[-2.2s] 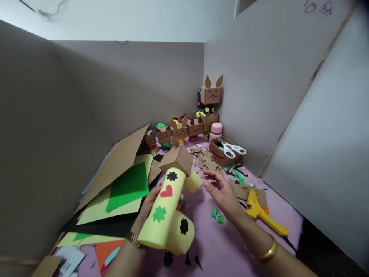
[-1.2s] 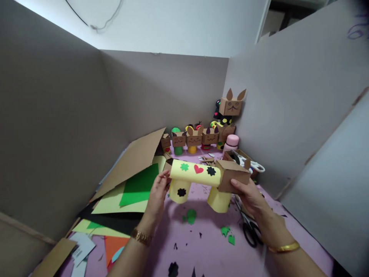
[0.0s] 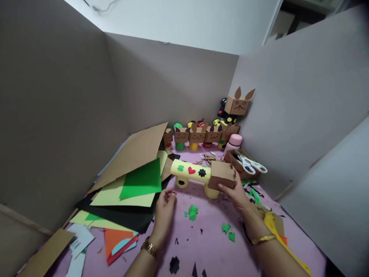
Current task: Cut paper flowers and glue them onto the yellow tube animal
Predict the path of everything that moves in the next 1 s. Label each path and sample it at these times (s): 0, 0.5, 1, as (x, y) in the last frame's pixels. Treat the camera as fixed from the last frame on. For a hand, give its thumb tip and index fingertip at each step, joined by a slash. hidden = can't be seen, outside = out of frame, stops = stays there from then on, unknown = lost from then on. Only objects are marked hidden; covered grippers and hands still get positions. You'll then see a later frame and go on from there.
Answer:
left hand: (176, 192)/(175, 190) (194, 197)/(194, 202) (163, 247)/(160, 247)

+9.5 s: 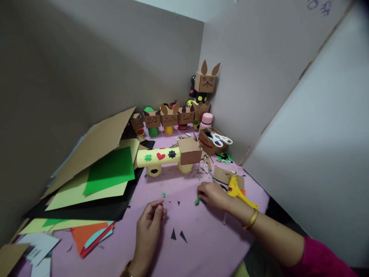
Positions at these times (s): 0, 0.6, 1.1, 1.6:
left hand: (163, 204)/(163, 202) (164, 206)/(165, 202) (159, 207)/(162, 202) (149, 203)/(151, 195)
right hand: (201, 196)/(199, 198) (198, 196)/(197, 201) (184, 238)/(177, 229) (179, 218)/(172, 215)

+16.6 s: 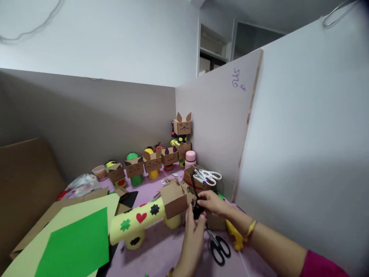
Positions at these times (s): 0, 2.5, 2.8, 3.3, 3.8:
black yarn bundle: (198, 209) hidden hidden hidden outside
right hand: (198, 204)/(194, 204) outside/(188, 257) outside (176, 271)/(170, 271) outside

